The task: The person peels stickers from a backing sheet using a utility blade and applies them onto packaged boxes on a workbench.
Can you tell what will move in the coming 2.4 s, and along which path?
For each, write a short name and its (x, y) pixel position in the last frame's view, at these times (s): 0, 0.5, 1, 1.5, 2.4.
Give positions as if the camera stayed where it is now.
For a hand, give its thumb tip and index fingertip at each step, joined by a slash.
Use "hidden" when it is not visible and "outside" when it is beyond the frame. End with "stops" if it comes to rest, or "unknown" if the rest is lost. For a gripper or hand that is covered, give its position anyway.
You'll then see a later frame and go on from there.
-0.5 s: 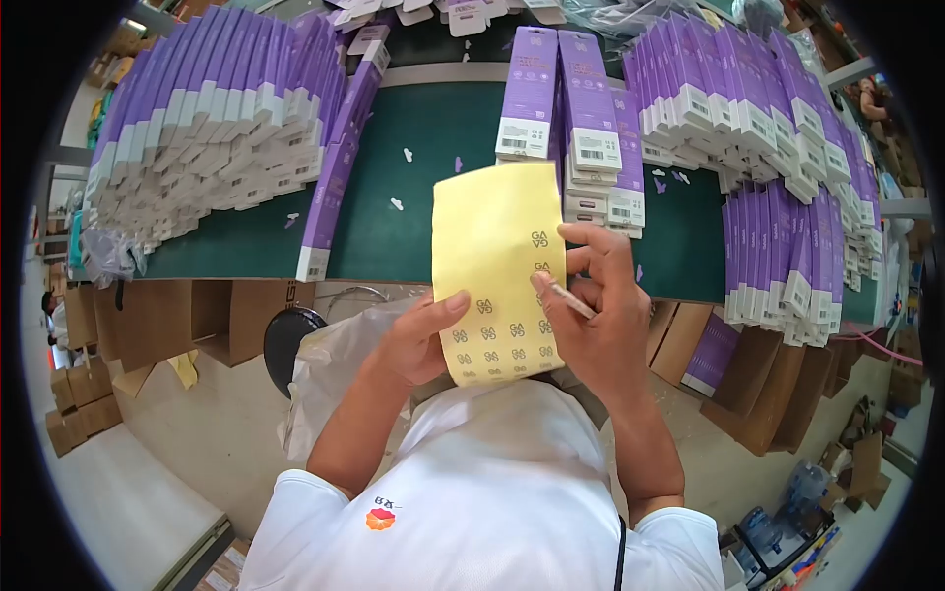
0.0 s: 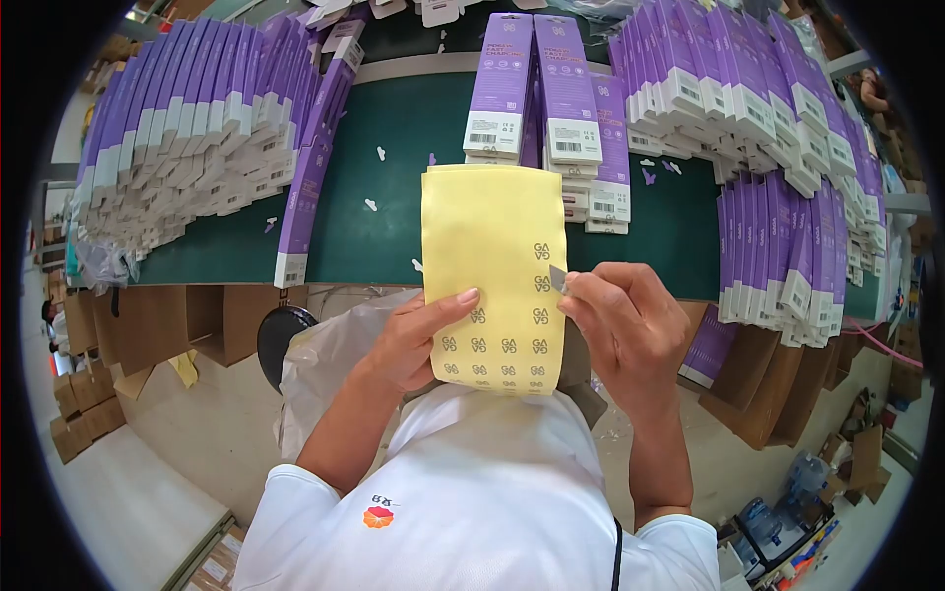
yellow sticker backing sheets: (493, 278) (486, 272) (484, 269) (417, 262) (427, 254)
small utility blade: (561, 281) (547, 266) (562, 252) (596, 188) (624, 185)
small clear logo sticker: (542, 251) (535, 242) (555, 232) (596, 172) hidden
left hand: (469, 293)/(507, 273) (468, 296)/(501, 271) (460, 295)/(487, 268) (388, 294)/(415, 269) (404, 291)/(424, 257)
right hand: (563, 301)/(577, 284) (548, 287)/(566, 270) (562, 277)/(564, 237) (597, 209)/(597, 165) (587, 185)/(598, 153)

